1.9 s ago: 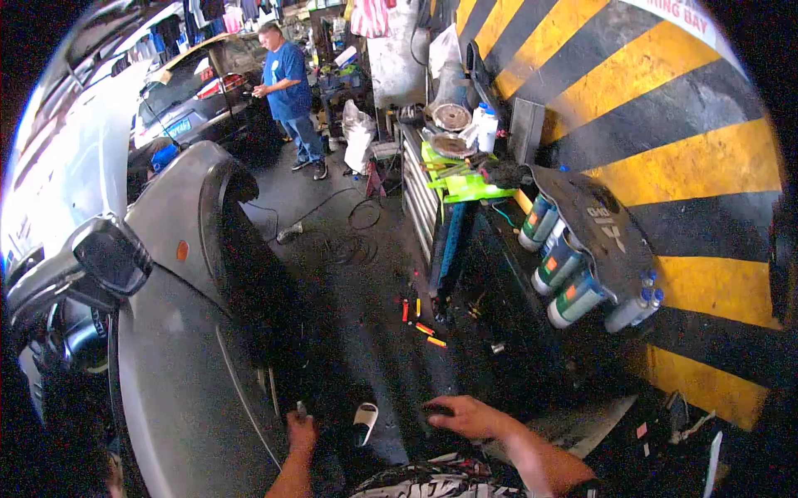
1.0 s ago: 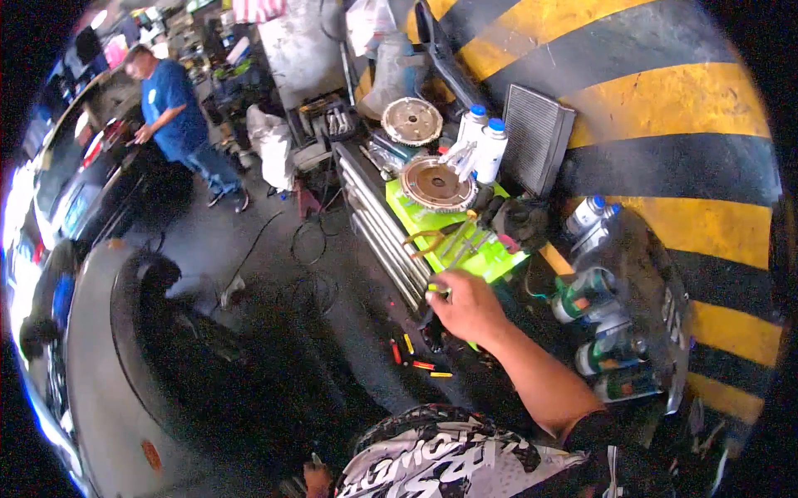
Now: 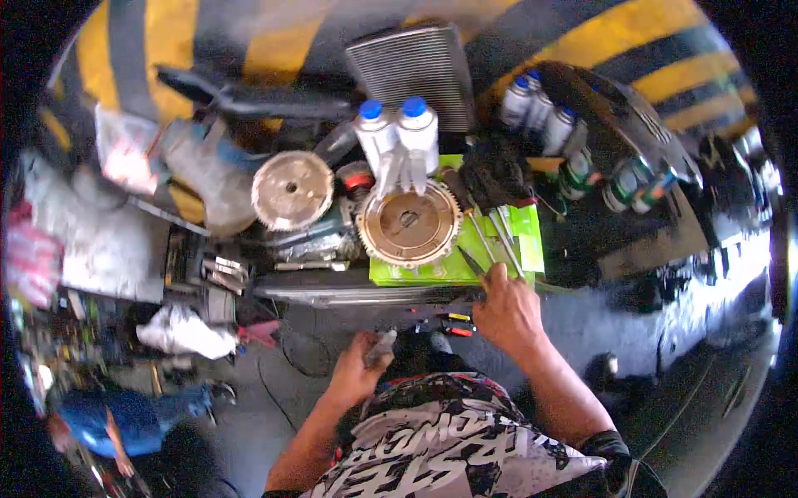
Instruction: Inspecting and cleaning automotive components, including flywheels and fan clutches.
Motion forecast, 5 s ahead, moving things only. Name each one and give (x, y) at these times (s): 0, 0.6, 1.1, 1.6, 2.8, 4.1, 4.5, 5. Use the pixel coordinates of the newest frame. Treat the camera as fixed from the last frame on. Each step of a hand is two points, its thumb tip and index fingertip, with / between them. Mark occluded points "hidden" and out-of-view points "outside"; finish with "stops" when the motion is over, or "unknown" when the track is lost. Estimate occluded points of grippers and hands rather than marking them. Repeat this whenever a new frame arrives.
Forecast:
yellow-handled pliers: (478, 271) (462, 363) (457, 373) (456, 377) (545, 390) (448, 209) (448, 211) (443, 216)
small translucent plastic tube: (382, 345) (423, 338) (443, 353) (446, 358) (430, 275) (424, 194) stops
left hand: (390, 356)/(376, 339) (420, 347)/(421, 335) (442, 359)/(441, 351) (446, 364)/(441, 357) (432, 288)/(426, 259) (422, 213)/(432, 201) stops
right hand: (487, 300)/(497, 279) (457, 380)/(461, 384) (453, 388)/(454, 390) (445, 394)/(446, 389) (532, 406)/(532, 394) (463, 241)/(470, 190) (461, 242)/(464, 191) (454, 238)/(461, 209)

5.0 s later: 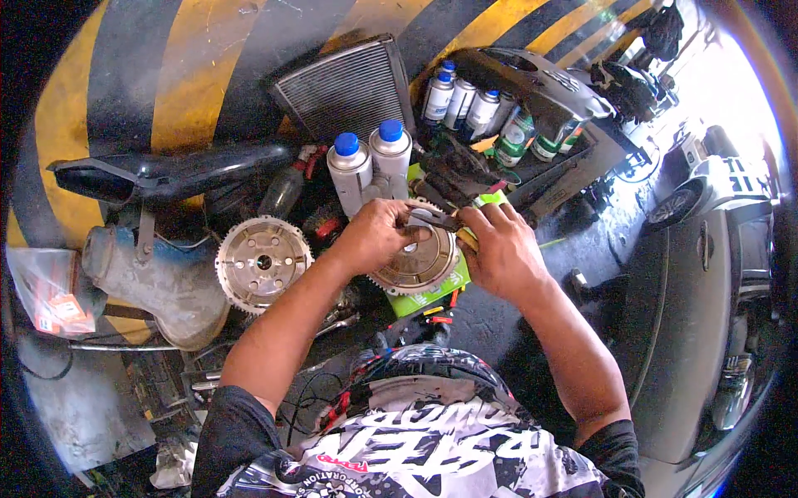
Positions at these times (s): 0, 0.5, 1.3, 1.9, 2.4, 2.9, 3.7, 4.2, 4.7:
yellow-handled pliers: (454, 229) (453, 232) (457, 232) (453, 240) (449, 245) (452, 235) (442, 229) (436, 235) (438, 242)
small translucent plastic tube: (416, 218) (414, 220) (417, 239) (412, 238) (409, 242) hidden hidden hidden hidden
left hand: (429, 236)/(430, 219) (426, 237)/(428, 210) (413, 224)/(430, 211) (403, 224)/(407, 218) (415, 220)/(418, 212) (403, 223)/(406, 215) (393, 225)/(394, 218) stops
right hand: (471, 244)/(468, 217) (464, 245)/(471, 227) (465, 249)/(473, 233) (445, 251)/(455, 264) (450, 237)/(446, 261) (464, 235)/(464, 222) (460, 233)/(452, 202) (448, 250)/(443, 227) (440, 257)/(440, 246)

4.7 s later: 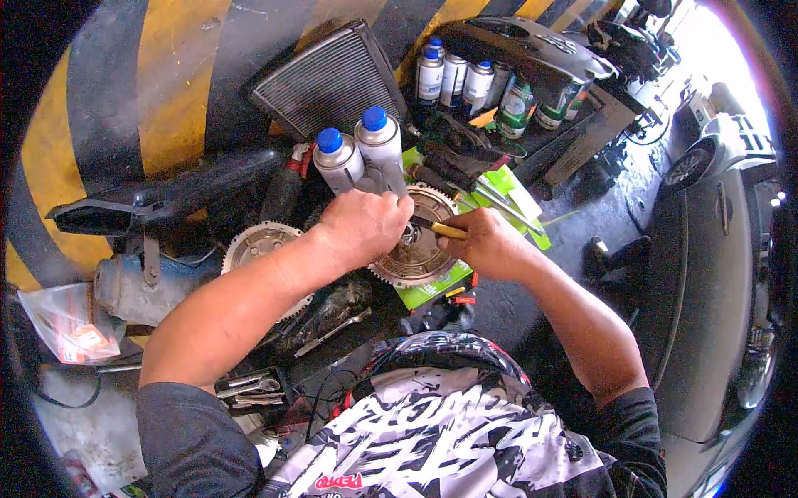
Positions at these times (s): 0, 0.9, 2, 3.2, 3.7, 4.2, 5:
yellow-handled pliers: (441, 229) (440, 217) (435, 222) (439, 234) (443, 236) (457, 220) (550, 174)
small translucent plastic tube: hidden hidden hidden hidden hidden (415, 220) (355, 207)
left hand: (393, 219)/(393, 211) (386, 224)/(384, 212) (386, 219)/(386, 212) (394, 209)/(398, 201) (401, 208)/(403, 202) (420, 235)/(402, 212) (383, 217)/(364, 209)
right hand: (444, 245)/(444, 232) (449, 229)/(449, 212) (454, 236)/(444, 206) (440, 266)/(435, 250) (443, 260)/(435, 253) (485, 230)/(475, 205) (545, 189)/(551, 188)

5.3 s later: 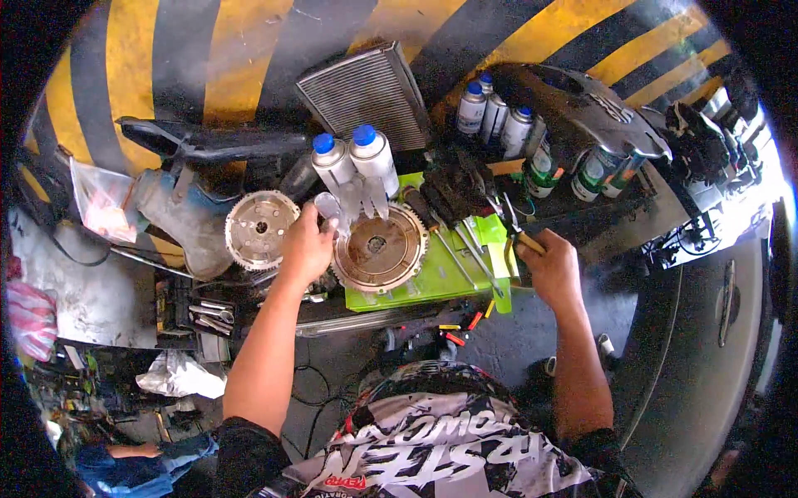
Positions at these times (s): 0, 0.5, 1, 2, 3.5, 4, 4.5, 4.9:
yellow-handled pliers: (519, 234) (486, 231) (477, 224) (488, 231) stops
bunch of translucent plastic tubes: (364, 198) (364, 198) (364, 198) (364, 198) (357, 209) (356, 217) (412, 238) (405, 213)
left hand: (334, 222)/(322, 213) (335, 220)/(321, 212) (342, 225)/(324, 214) (345, 219)/(333, 209) (349, 224)/(352, 203) (349, 235)/(350, 204) (400, 251)/(394, 220) (419, 250)/(415, 215)
right hand: (522, 246)/(531, 248) (490, 238)/(501, 240) (478, 229)/(485, 227) (483, 224)/(496, 210) (364, 230)/(377, 199) (373, 243)/(377, 211) (419, 254)/(417, 217) (437, 225)/(429, 204)

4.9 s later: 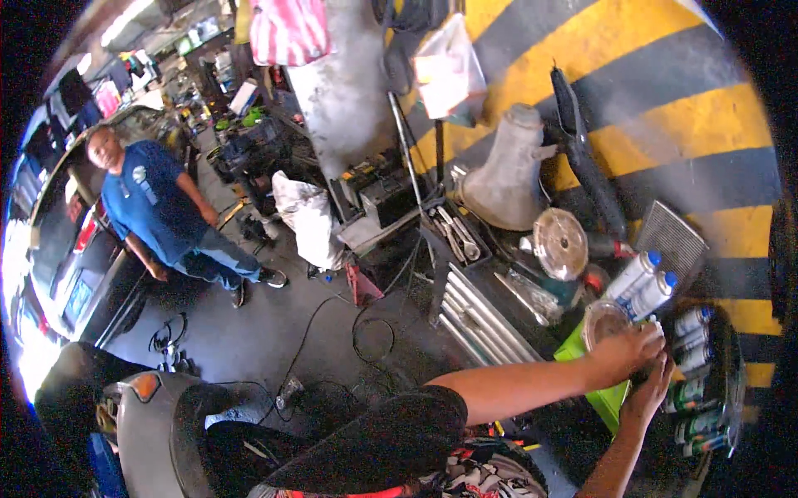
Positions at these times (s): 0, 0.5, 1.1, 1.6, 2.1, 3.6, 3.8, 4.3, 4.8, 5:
bunch of translucent plastic tubes: (653, 336) (668, 338) (505, 320) (489, 374) (473, 419) (475, 403) (475, 406) (472, 408) stops
small red carton: (494, 436) (494, 436) (494, 436) (494, 436) (494, 436) (494, 436) (491, 430) (506, 432) (521, 434) (525, 439)
small yellow carton: (502, 426) (502, 426) (502, 426) (502, 426) (502, 426) (502, 426) (502, 426) (502, 426) (529, 437) (531, 440)
left hand: (641, 361)/(658, 342) (636, 391)/(658, 357) (507, 335)/(527, 341) (488, 393)/(498, 399) (468, 432)/(468, 429) (470, 414)/(470, 411) (474, 414)/(474, 411) (468, 416)/(471, 411) stops
right hand: (662, 358)/(660, 345) (651, 360)/(665, 343) (505, 357)/(520, 344) (469, 410)/(498, 396) (460, 479)/(474, 475) (477, 414)/(476, 412) (485, 434)/(492, 433) (499, 427)/(503, 427) (520, 442)/(526, 446) (526, 445)/(531, 449)

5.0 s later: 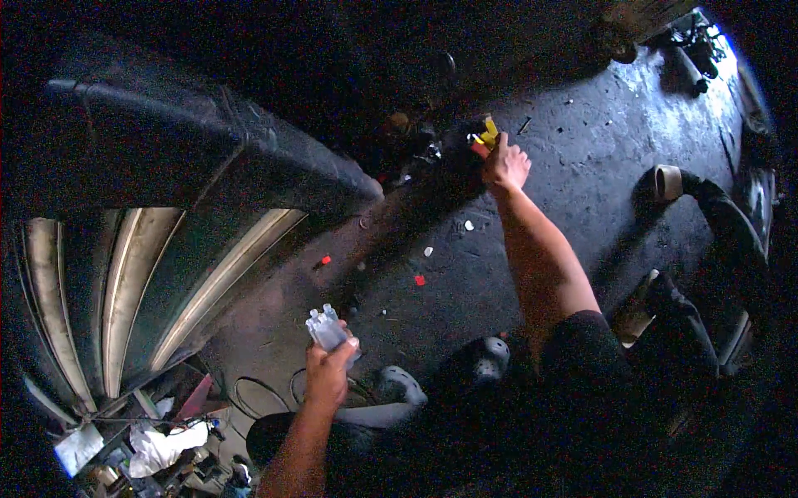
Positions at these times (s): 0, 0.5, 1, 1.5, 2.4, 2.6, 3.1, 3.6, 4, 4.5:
bunch of translucent plastic tubes: (328, 330) (274, 436) outside hidden outside outside outside outside outside outside
small red carton: (480, 149) (486, 186) (492, 402) outside outside outside outside outside outside outside
small yellow carton: (486, 139) (374, 247) (179, 461) hidden hidden outside outside outside outside outside
small red carton: (476, 142) (347, 262) (161, 472) hidden hidden outside outside outside outside outside
small yellow carton: (490, 127) (584, 146) outside hidden hidden hidden outside outside outside outside
left hand: (358, 340)/(349, 323) (299, 469)/(271, 444) unknown
right hand: (495, 148)/(510, 139) (534, 187)/(544, 176) (510, 396)/(439, 304) outside/(120, 481) outside outside outside outside outside outside

